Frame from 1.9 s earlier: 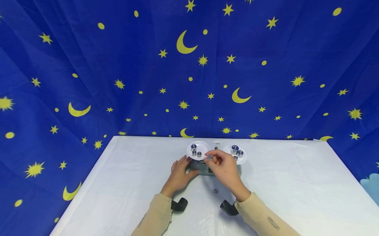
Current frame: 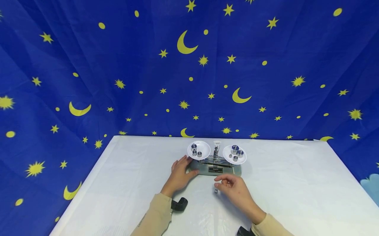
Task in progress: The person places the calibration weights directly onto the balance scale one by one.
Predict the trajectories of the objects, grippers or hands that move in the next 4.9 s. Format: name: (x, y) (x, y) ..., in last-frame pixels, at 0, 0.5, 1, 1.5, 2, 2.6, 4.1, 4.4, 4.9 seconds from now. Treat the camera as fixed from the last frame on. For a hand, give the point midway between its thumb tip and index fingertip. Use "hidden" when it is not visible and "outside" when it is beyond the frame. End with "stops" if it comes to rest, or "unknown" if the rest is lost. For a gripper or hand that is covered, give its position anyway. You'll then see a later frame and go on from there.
right hand: (213, 183) (214, 185) (213, 189) stops

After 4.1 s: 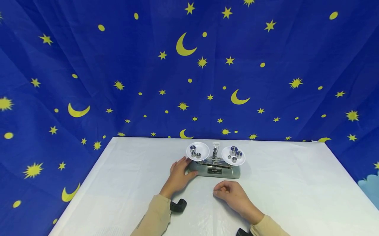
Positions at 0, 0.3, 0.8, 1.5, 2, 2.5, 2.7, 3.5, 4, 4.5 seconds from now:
small silver calibration weight: hidden hidden (214, 191) (212, 182) (211, 175) (211, 168) (210, 166) (206, 158) (205, 155) (204, 154)
right hand: (212, 192) (212, 192) (212, 191) (211, 183) (209, 177) (210, 170) (210, 168) (205, 159) (203, 156) (202, 153)

